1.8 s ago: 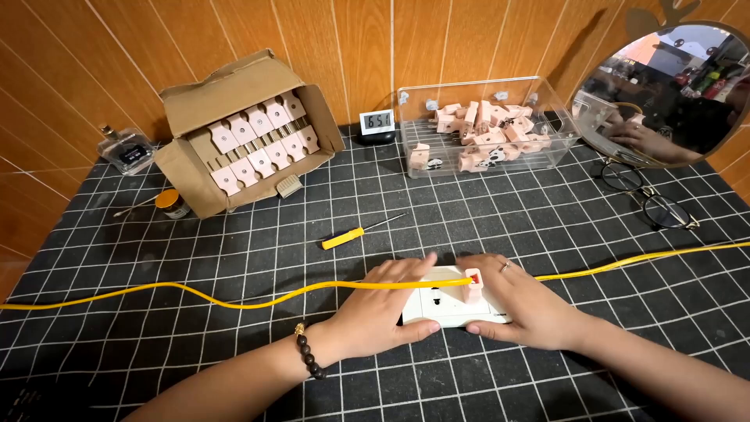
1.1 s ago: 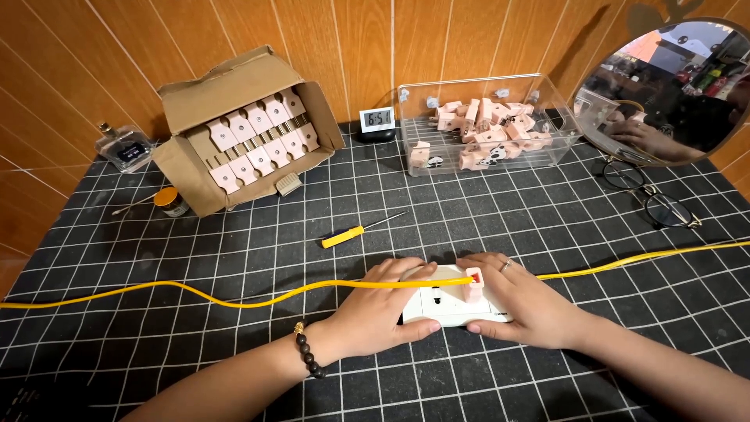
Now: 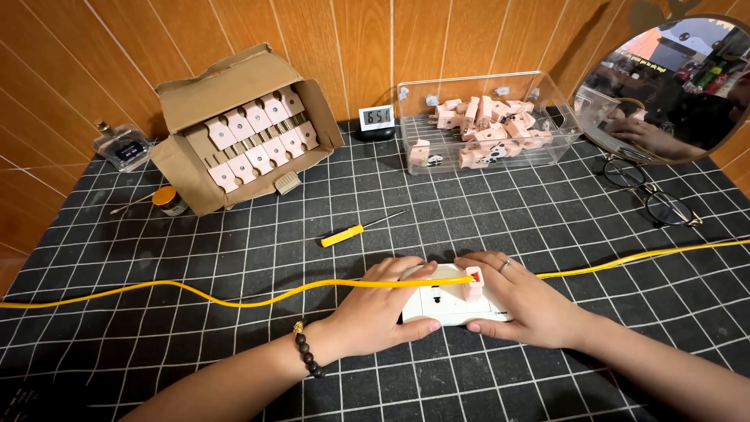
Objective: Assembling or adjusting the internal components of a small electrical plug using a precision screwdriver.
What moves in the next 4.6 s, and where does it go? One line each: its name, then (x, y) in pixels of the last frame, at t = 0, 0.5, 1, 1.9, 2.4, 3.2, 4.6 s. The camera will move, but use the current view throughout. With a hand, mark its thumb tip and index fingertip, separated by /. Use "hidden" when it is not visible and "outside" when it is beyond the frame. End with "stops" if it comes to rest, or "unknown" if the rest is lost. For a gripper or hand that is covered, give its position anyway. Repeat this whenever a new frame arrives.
left hand: (435, 326)/(433, 265) (435, 325)/(434, 265) (435, 325)/(436, 261) (435, 326)/(436, 255) (436, 324)/(435, 263) (435, 326)/(431, 249) (435, 325)/(434, 265)
right hand: (469, 328)/(457, 266) (469, 327)/(457, 265) (469, 328)/(458, 262) (469, 327)/(459, 260) (469, 328)/(456, 264) (469, 329)/(464, 245) (468, 327)/(457, 265)

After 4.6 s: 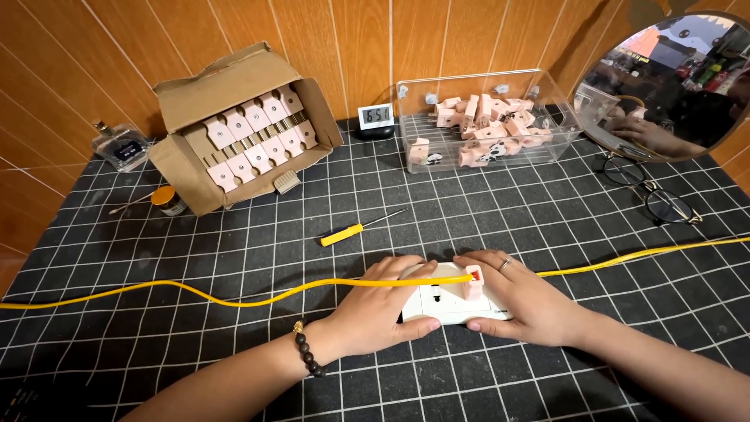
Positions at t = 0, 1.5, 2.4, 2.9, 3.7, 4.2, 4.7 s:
pink electrical plug: (472, 282) (472, 282) (472, 282) (451, 350) (433, 291) stops
yellow plug cable: (240, 305) (240, 305) (240, 305) (220, 347) (212, 287) (212, 308) (212, 308)
left hand: (435, 324)/(434, 264) (436, 324)/(434, 253) (446, 346)/(454, 309) (461, 383)/(460, 344) (425, 312)/(437, 317) (436, 333)/(432, 271) (438, 333)/(434, 262)
right hand: (468, 326)/(456, 264) (470, 327)/(463, 250) (470, 332)/(464, 260) (463, 355)/(466, 270) (466, 334)/(460, 252) stops

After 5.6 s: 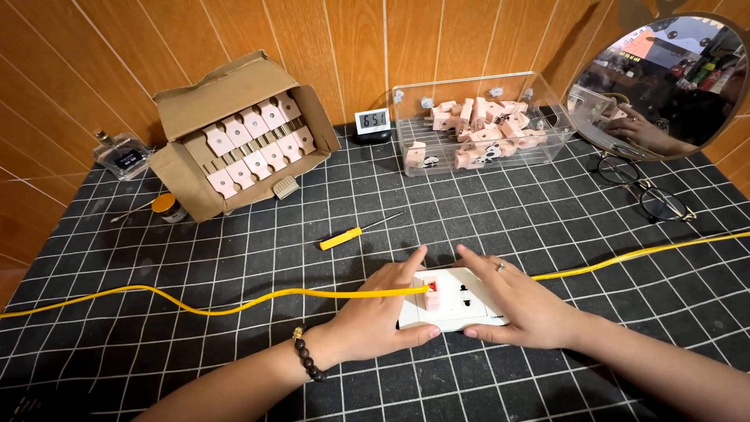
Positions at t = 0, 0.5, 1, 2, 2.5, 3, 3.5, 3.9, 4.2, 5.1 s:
yellow plug cable: (211, 313) (211, 313) (211, 313) (211, 313) (211, 313) (211, 313) (211, 313) (211, 313) (211, 313) (207, 333)
left hand: (435, 332)/(424, 249) (435, 333)/(425, 252) (435, 332)/(430, 257) (433, 332)/(432, 269) (436, 332)/(418, 245) (435, 331)/(428, 261) (435, 332)/(428, 257) (434, 332)/(431, 266) (434, 332)/(433, 264) (439, 318)/(438, 272)
right hand: (466, 334)/(460, 249) (466, 335)/(460, 251) (465, 335)/(455, 257) (465, 334)/(466, 243) (465, 333)/(448, 271) (464, 333)/(471, 240) (465, 334)/(448, 266) (466, 335)/(458, 251) (465, 334)/(446, 271) (464, 336)/(447, 273)

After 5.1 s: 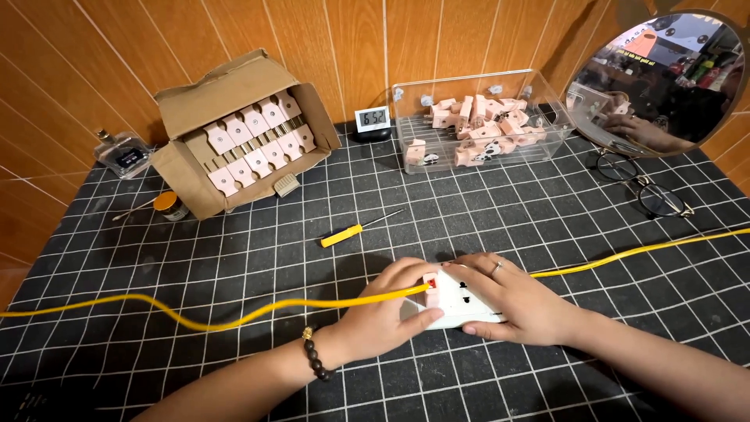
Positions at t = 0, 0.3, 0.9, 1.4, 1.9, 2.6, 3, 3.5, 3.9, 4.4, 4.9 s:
white power strip: (451, 297) (449, 297) (570, 207) (576, 212) stops
pink electrical plug: (430, 290) (402, 262) (420, 249) (433, 242) (460, 237) stops
yellow plug cable: (211, 328) (182, 283) (195, 292) (212, 271) (225, 282) (246, 289) (246, 290) (244, 284) stops
yellow-handled screwdriver: (354, 230) (354, 230) (354, 230) (354, 230) (351, 225) (386, 252) (392, 254) (390, 253) (388, 254) (386, 259) (386, 251)
left hand: (441, 313)/(439, 267) (394, 265)/(405, 246) (380, 244)/(409, 238) (402, 257)/(421, 257) (341, 240)/(349, 209) (390, 263)/(409, 244) (396, 263)/(408, 253) (392, 259)/(401, 248) (390, 258)/(399, 248) (385, 257)/(394, 254) (385, 255)/(399, 237)
right hand: (465, 330)/(448, 268) (463, 330)/(448, 266) (556, 231)/(590, 198) (445, 232)/(435, 248) (470, 224)/(446, 224) (471, 227)/(439, 220) (466, 230)/(443, 223) (463, 233)/(448, 216) (457, 240)/(447, 218) stops

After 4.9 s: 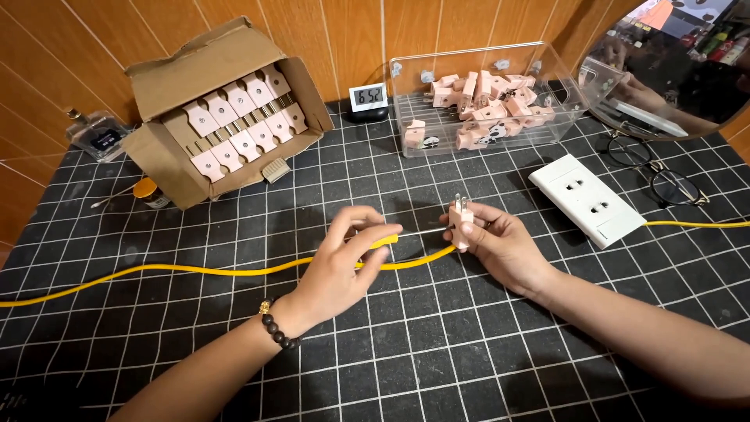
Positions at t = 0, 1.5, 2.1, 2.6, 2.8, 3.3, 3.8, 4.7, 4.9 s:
pink electrical plug: (461, 226) (458, 232) (460, 230) (459, 233) (460, 233) (462, 233) (475, 228) (490, 204) (490, 204)
yellow-handled screwdriver: (386, 240) (382, 246) (383, 244) (383, 247) (383, 243) (379, 242) (389, 299) (393, 307) (392, 297)
left hand: (385, 245)/(399, 226) (377, 240)/(388, 235) (385, 247)/(394, 236) (378, 242)/(388, 240) (386, 245)/(393, 234) (378, 240)/(383, 233) (408, 283)/(410, 267) (408, 288)/(409, 276) (411, 288)/(411, 259)
right hand: (460, 225)/(451, 203) (457, 233)/(447, 208) (459, 227)/(449, 206) (456, 232)/(449, 212) (456, 230)/(451, 212) (457, 223)/(464, 216) (459, 219)/(460, 219) stops

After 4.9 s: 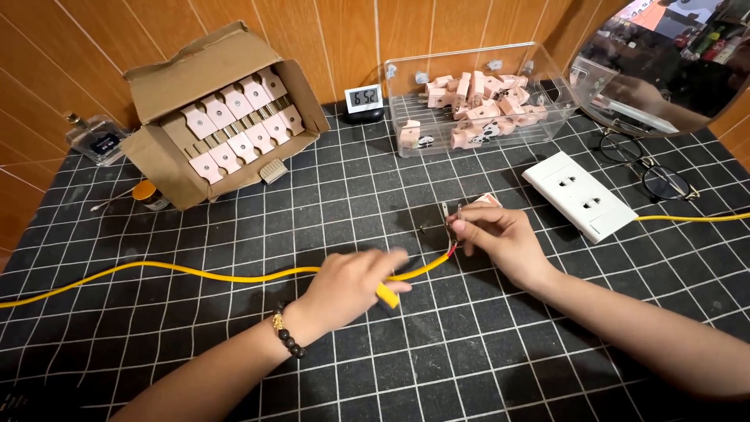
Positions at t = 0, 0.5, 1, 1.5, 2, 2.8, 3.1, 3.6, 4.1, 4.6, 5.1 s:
yellow-handled screwdriver: (388, 297) (385, 251) (381, 246) (384, 248) (385, 252) (381, 246) (392, 294) (394, 290) (386, 249) stops
metal plug prong: (457, 225) (463, 224) (460, 232) (461, 230) (461, 232) (457, 229) (459, 228) (458, 222) (445, 213) stops
metal plug prong: (445, 215) (448, 216) (449, 224) (451, 222) (451, 224) (447, 222) (447, 219) (447, 204) (461, 221) (460, 228) (459, 234)
left hand: (406, 288)/(405, 258) (386, 257)/(393, 237) (375, 253)/(392, 246) (376, 257)/(396, 254) (375, 255)/(388, 243) (386, 251)/(384, 231) (389, 285)/(390, 273) (392, 278)/(393, 268) (387, 262)/(390, 236) (379, 252)/(388, 240) (377, 253)/(390, 243)
right hand: (456, 224)/(450, 223) (465, 216)/(452, 215) (463, 224)/(454, 221) (465, 219)/(455, 216) (463, 223)/(456, 219) (459, 221)/(452, 218) (463, 216)/(459, 208) (463, 212)/(461, 198) (465, 219)/(452, 212) (466, 220)/(455, 222) (459, 227)/(452, 228)

